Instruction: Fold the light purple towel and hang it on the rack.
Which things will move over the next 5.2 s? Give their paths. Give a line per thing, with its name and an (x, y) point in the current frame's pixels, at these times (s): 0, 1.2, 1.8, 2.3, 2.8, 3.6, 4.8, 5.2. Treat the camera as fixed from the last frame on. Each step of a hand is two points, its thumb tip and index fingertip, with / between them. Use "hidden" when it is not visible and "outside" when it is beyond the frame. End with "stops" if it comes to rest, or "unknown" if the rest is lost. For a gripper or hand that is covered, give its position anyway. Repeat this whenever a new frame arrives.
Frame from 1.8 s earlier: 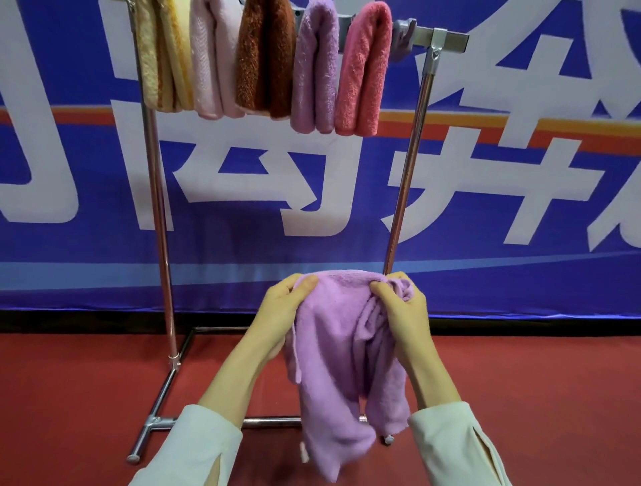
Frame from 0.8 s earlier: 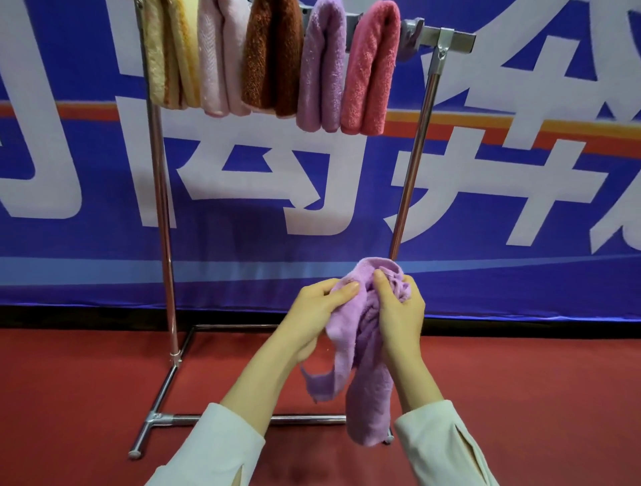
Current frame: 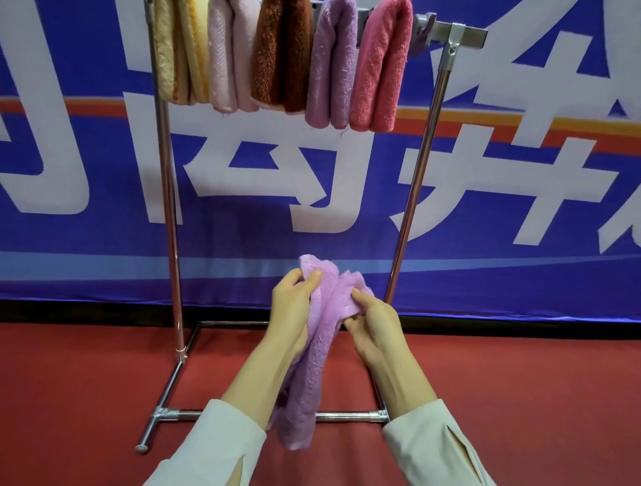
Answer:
light purple towel: (316, 346) (317, 377) (327, 375) (326, 383) (298, 371) (304, 367) (326, 352) (327, 354)
left hand: (321, 274)/(326, 277) (338, 287)/(339, 289) (352, 288)/(359, 285) (351, 289)/(349, 297) (311, 268)/(319, 266) (252, 256)/(257, 248) (226, 275)/(230, 273) (224, 278)/(228, 278)
right hand: (348, 294)/(341, 282) (339, 291)/(342, 282) (351, 283)/(353, 289) (349, 285)/(357, 296) (325, 335)/(334, 338) (387, 365)/(392, 361) (428, 299)/(437, 286) (435, 287)/(434, 291)

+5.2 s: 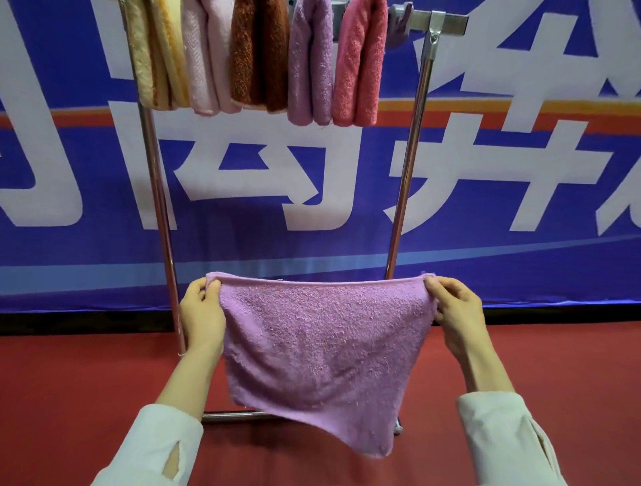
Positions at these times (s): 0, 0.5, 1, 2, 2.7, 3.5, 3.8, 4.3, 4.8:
light purple towel: (320, 351) (320, 381) (308, 391) (311, 389) (289, 363) (280, 354) (279, 366) (286, 360) (289, 379)
left hand: (214, 280)/(219, 280) (306, 289)/(302, 300) (330, 295)/(326, 299) (335, 313)/(337, 299) (294, 268)/(300, 260) (289, 275)/(296, 268) (293, 278)/(299, 272) (298, 285)/(306, 279) (309, 287)/(316, 281)
right hand: (425, 278)/(425, 282) (355, 292)/(355, 291) (336, 293)/(334, 297) (330, 297)/(342, 303) (334, 336)/(354, 337) (338, 344)/(313, 325) (332, 356)/(325, 352) (348, 335)/(353, 344) (338, 352)/(337, 359)

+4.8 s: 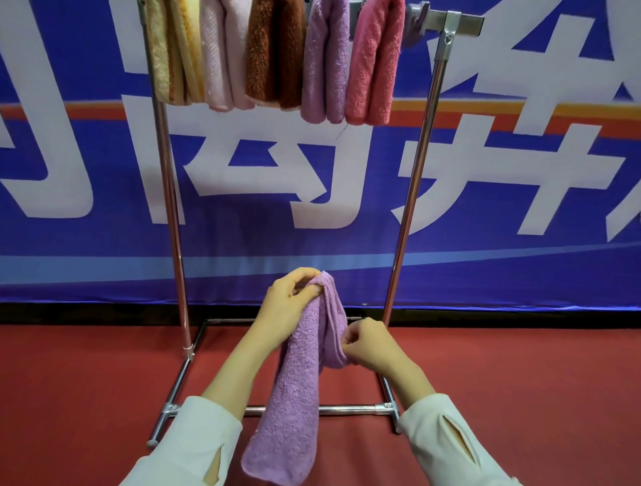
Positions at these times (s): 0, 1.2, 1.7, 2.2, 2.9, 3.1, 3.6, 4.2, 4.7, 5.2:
light purple towel: (297, 376) (297, 362) (304, 354) (322, 352) (292, 345) (303, 339) (307, 363) (311, 366) (285, 375) (329, 376)
left hand: (319, 285)/(326, 279) (295, 278)/(301, 271) (288, 281)/(293, 276) (283, 280)/(288, 271) (277, 270)/(282, 262) (279, 273)/(285, 266) (275, 279)/(280, 272) (301, 281)/(290, 269) (312, 285)/(295, 271) (324, 297)/(331, 290)
right hand: (346, 350)/(345, 357) (365, 336)/(360, 334) (372, 319)/(376, 317) (373, 305)/(371, 301) (353, 345)/(364, 331) (357, 331)/(372, 332) (367, 301)/(377, 306) (366, 312)/(354, 301) (325, 310)/(322, 306) (326, 304)/(328, 301)

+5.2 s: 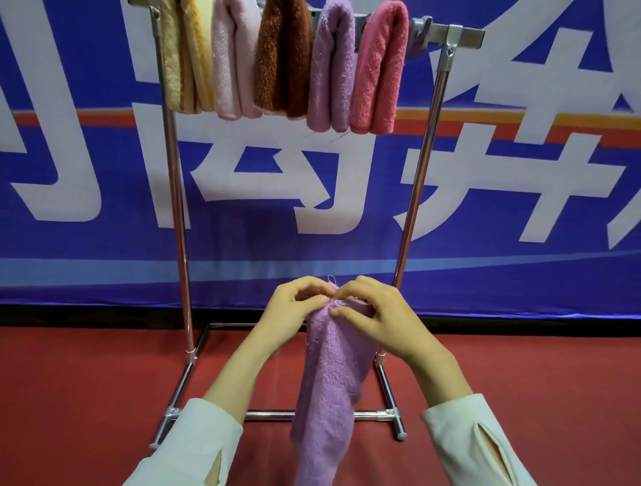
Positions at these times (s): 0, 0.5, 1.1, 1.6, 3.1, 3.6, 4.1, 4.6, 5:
light purple towel: (333, 379) (351, 378) (341, 371) (325, 368) (345, 361) (348, 351) (360, 345) (327, 363) (338, 351)
left hand: (328, 301)/(335, 295) (350, 302)/(344, 295) (345, 302)/(327, 291) (327, 299)/(309, 289) (360, 339)/(335, 277) (355, 357)/(364, 340) (350, 326)/(360, 331) (321, 287)/(326, 304) (331, 312)/(310, 292)
right hand: (330, 307)/(333, 305) (344, 300)/(357, 295) (349, 297)/(364, 287) (352, 309)/(361, 295) (360, 276)/(347, 274) (385, 257)/(371, 252) (412, 255)/(400, 262) (360, 288)/(352, 321) (353, 300)/(350, 289)

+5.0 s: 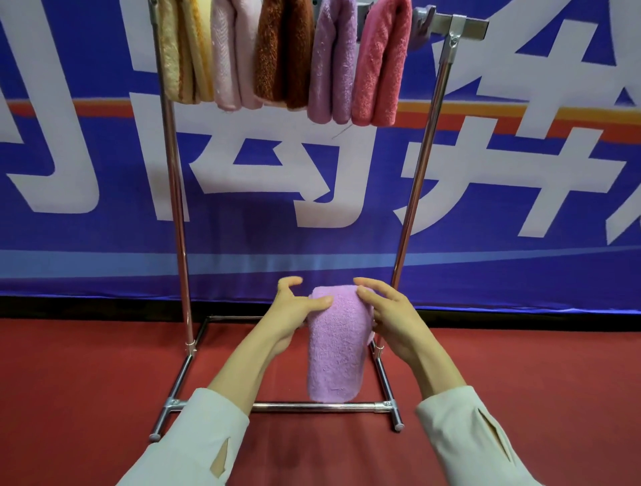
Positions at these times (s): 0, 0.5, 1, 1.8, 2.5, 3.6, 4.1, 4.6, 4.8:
light purple towel: (338, 343) (333, 333) (336, 327) (345, 328) (326, 317) (352, 323) (346, 320) (333, 315) (331, 315)
left hand: (331, 304)/(310, 284) (337, 309)/(310, 264) (335, 296)/(303, 253) (347, 316)/(350, 319) (320, 287)/(334, 301) (348, 333)/(353, 297) (343, 271)/(345, 267) (337, 276)/(334, 272) (343, 274)/(330, 264)
right hand: (353, 293)/(350, 282) (338, 324)/(354, 286) (347, 309)/(352, 302) (354, 279)/(372, 289) (333, 311)/(336, 311) (356, 268)/(365, 265) (364, 258)/(357, 262) (357, 265)/(364, 297) (354, 272)/(355, 295)

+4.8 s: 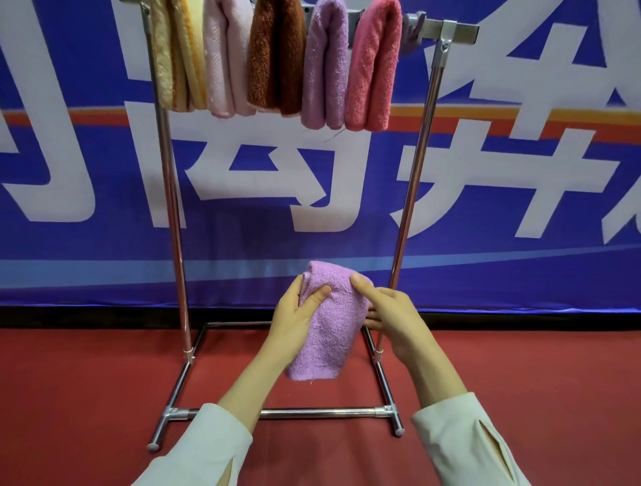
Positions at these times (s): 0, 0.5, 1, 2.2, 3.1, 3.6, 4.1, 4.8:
light purple towel: (327, 321) (345, 326) (334, 334) (332, 349) (395, 125) (411, 92) (425, 64) (417, 80)
left hand: (338, 280)/(325, 270) (341, 291)/(339, 301) (328, 286)/(347, 304) (336, 313)/(343, 313) (390, 68)/(401, 75) unknown
right hand: (349, 277)/(350, 299) (347, 286)/(335, 291) (333, 308)/(326, 287) (340, 299)/(336, 322) (423, 56)/(399, 67) unknown

